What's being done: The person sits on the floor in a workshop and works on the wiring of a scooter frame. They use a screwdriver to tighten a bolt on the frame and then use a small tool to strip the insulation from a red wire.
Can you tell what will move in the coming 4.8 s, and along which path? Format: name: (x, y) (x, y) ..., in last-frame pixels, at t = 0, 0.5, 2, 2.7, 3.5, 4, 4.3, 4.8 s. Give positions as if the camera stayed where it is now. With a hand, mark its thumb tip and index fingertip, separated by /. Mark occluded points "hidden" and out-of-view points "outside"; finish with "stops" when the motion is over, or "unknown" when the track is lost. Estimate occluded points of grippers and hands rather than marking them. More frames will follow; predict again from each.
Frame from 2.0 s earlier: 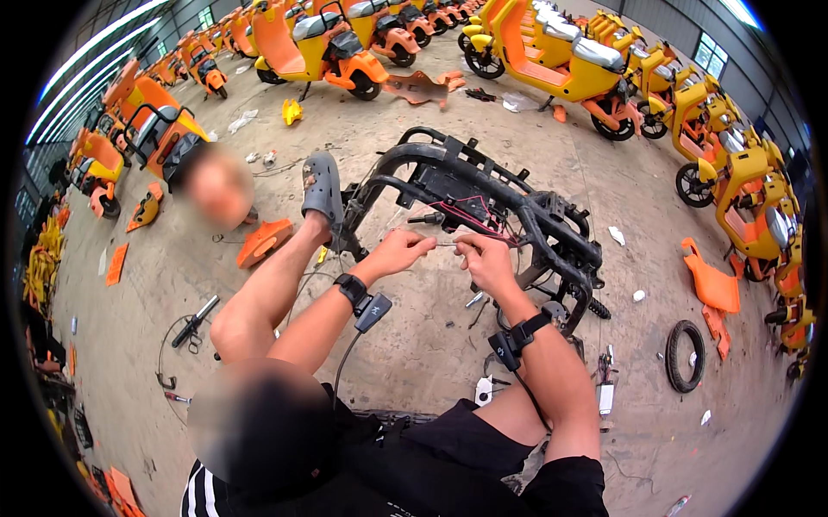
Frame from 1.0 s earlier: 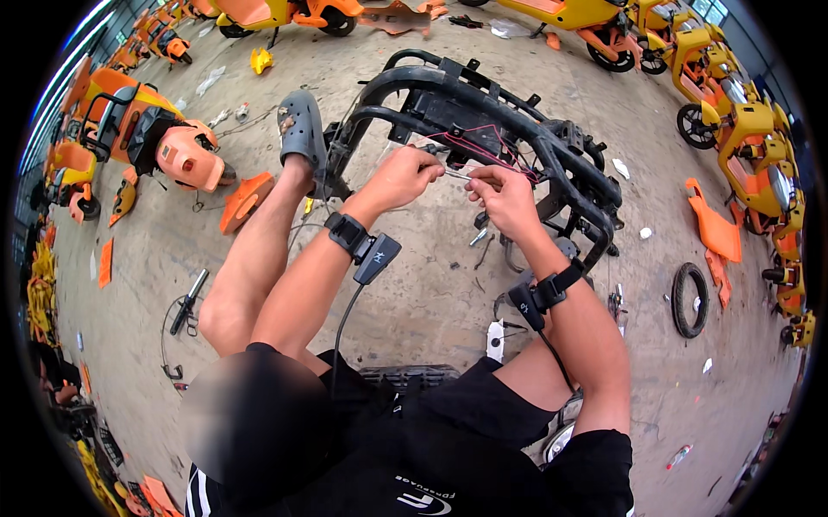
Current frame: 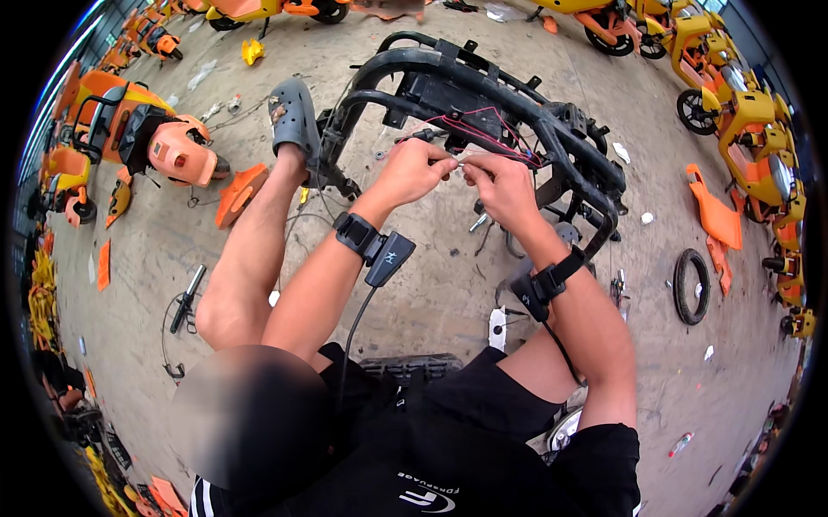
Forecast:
thin metal screwdriver with red end: (459, 163) (460, 162) (459, 214) (450, 243) (495, 196) (504, 200) (507, 195) (515, 190)
left hand: (455, 163)/(448, 168) (453, 162)/(449, 165) (448, 221)/(445, 200) (454, 265)/(448, 248) (473, 224)/(490, 227) (482, 229)/(491, 234) (486, 228)/(493, 232) (489, 221)/(492, 222)
right hand: (471, 169)/(466, 164) (471, 167)/(466, 163) (478, 225)/(472, 223) (490, 236)/(482, 230) (486, 209)/(473, 206) (495, 207)/(480, 204) (499, 203)/(485, 199) (504, 196)/(493, 192)

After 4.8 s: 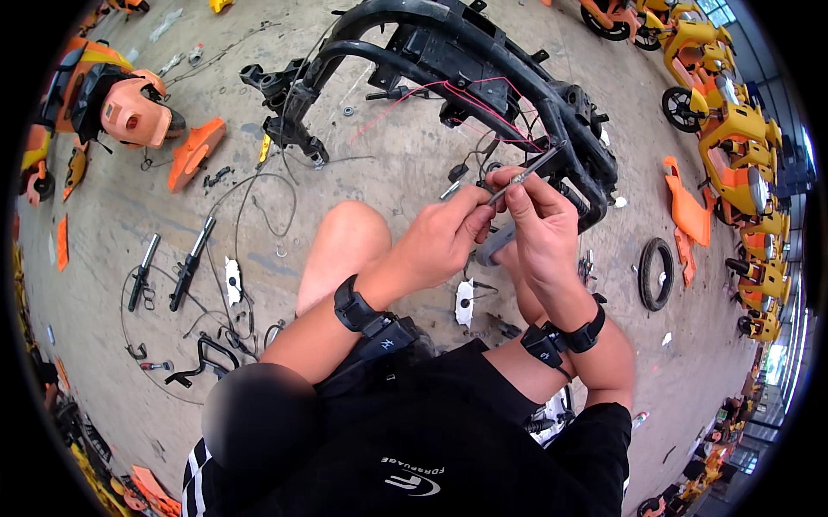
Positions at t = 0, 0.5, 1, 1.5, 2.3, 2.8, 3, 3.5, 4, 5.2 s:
thin metal screwdriver with red end: (519, 178) (505, 179) (473, 180) (498, 179) (486, 378) (475, 376) hidden hidden hidden hidden
red wire: (479, 103) (479, 103) (479, 103) (479, 103) (479, 103) (479, 103) (479, 103) (479, 103) (459, 69) (517, 151)
left hand: (485, 209)/(486, 210) (476, 213)/(483, 212) (448, 195)/(460, 226) (452, 199)/(472, 218) (377, 143)/(384, 157) (188, 171)/(198, 171) (207, 211)/(212, 213) (366, 147)/(352, 123) (413, 99)/(411, 96) (425, 221)/(433, 208)
right hand: (509, 187)/(493, 178) (495, 193)/(483, 181) (479, 196)/(458, 182) (514, 175)/(490, 171) (481, 383)/(477, 383) (467, 382)/(472, 381) (473, 383)/(473, 385) (541, 393)/(543, 388) (536, 350)/(530, 343) (480, 206)/(462, 205)

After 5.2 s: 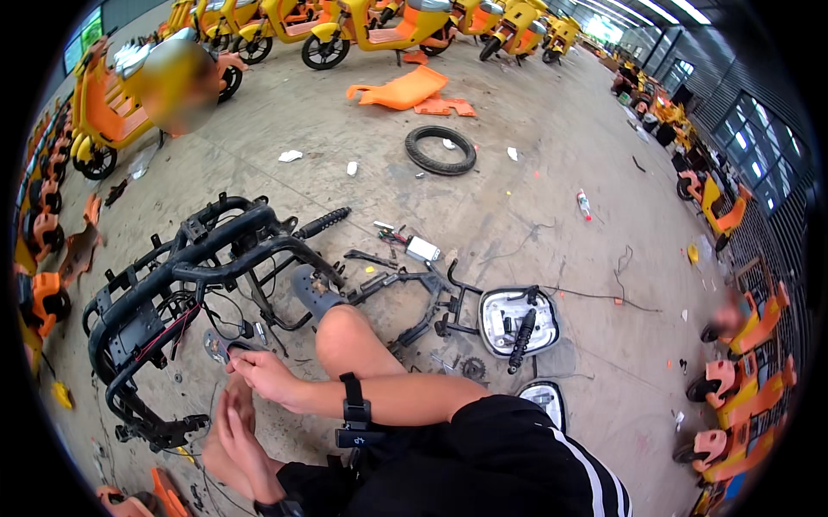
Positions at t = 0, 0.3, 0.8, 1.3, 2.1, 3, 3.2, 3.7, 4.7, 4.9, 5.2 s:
red wire: (201, 317) (205, 321) (220, 341) (232, 323) (210, 358) (231, 350) (231, 349) (235, 353) (218, 336) (232, 347) (233, 362)
left hand: (230, 408)/(229, 393) (213, 353)/(226, 344) (248, 371)/(257, 367) (254, 369)/(270, 371) (259, 410)/(278, 435) (273, 400)/(290, 421) (275, 400)/(290, 419) (275, 406)/(284, 416) (310, 455)/(314, 461) (335, 458)/(339, 470) (326, 467)/(341, 473)
right hand: (232, 364)/(229, 375) (253, 391)/(253, 402) (321, 439)/(313, 446) (345, 468)/(341, 471) (371, 477)/(388, 470) (411, 361)/(421, 364) (405, 349)/(413, 353) (311, 365)/(313, 370) (228, 336)/(218, 338) (229, 330)/(220, 336) (241, 354)/(229, 360)

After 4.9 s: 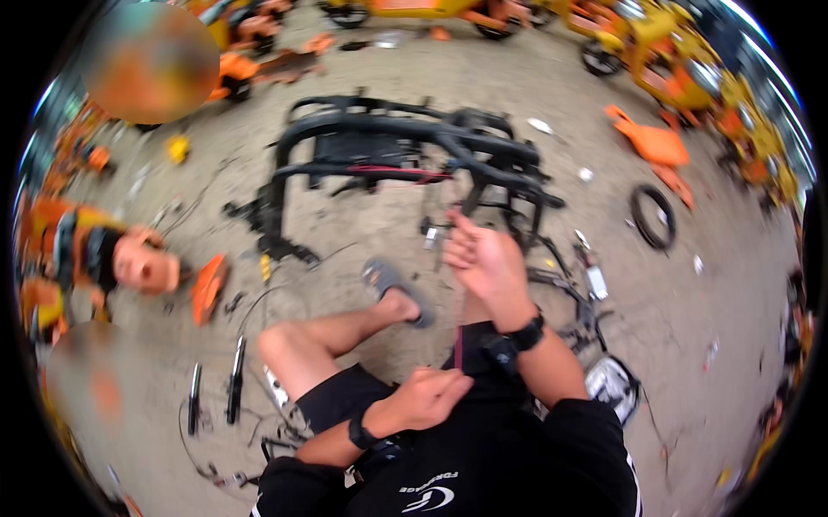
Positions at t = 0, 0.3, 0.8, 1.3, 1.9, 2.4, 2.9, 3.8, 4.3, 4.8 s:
red wire: (457, 233) (446, 247) (396, 307) (408, 282) (430, 256) (444, 258) (455, 227) (468, 203) (462, 201) (442, 221)
left hand: (463, 381)/(450, 392) (448, 382)/(446, 396) (372, 356)/(421, 336) (380, 353)/(431, 339) (417, 356)/(445, 356) (432, 301)/(447, 304) (449, 304)/(457, 312) (461, 354)/(467, 354) (482, 368)/(486, 368) (450, 373)/(455, 369)
right hand: (459, 218)/(446, 216) (462, 243)/(447, 240) (432, 380)/(432, 361) (399, 392)/(395, 385) (418, 385)/(419, 379) (423, 408)/(412, 401) (471, 221)/(458, 217) (476, 212)/(465, 213) (474, 212)/(459, 203) (450, 216)/(436, 219)

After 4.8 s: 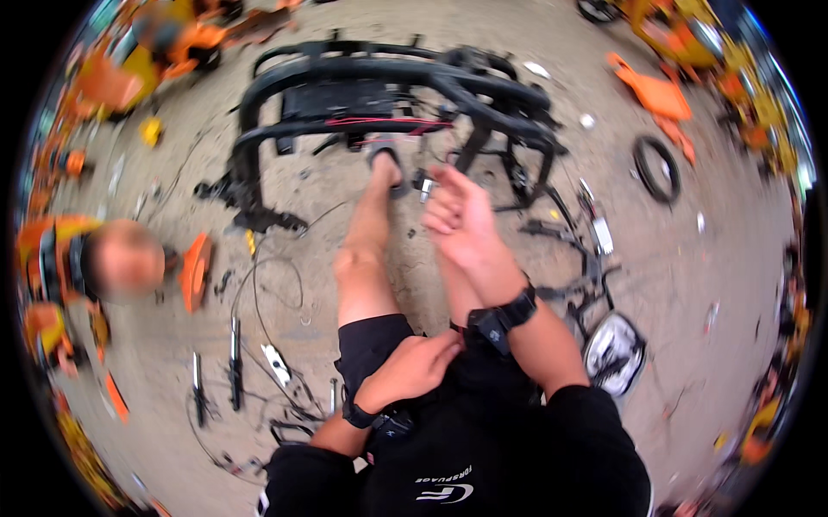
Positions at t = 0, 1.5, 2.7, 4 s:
red wire: (437, 174) (451, 332) (419, 327) (452, 237)
left hand: (455, 349)/(459, 344) (456, 399)/(478, 405) (364, 380)/(371, 369) (485, 338)/(479, 329)
right hand: (447, 168)/(430, 172) (458, 218)/(446, 214) (461, 243)/(444, 230) (465, 384)/(451, 394)

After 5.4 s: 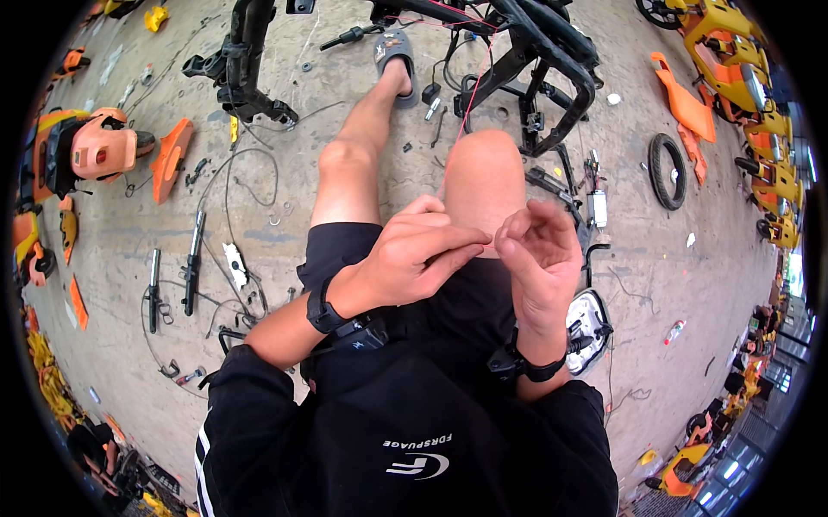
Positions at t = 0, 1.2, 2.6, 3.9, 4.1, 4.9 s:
thin metal screwdriver with red end: hidden hidden hidden (486, 313) (488, 306) (528, 312)
red wire: (466, 123) (475, 122) (472, 162) (478, 254) (489, 203) (450, 166)
dark adjustable wrench: hidden hidden hidden (484, 309) (484, 309) (562, 292)
left hand: (475, 251)/(484, 238) (489, 250)/(499, 239) (487, 275)/(471, 272) (476, 267)/(468, 272) (489, 266)/(475, 271) (464, 272)/(468, 263)
right hand: (499, 252)/(527, 201) (507, 229)/(524, 186) (510, 300)/(520, 270) (465, 314)/(470, 328) (464, 312)/(469, 324) (550, 306)/(560, 297)

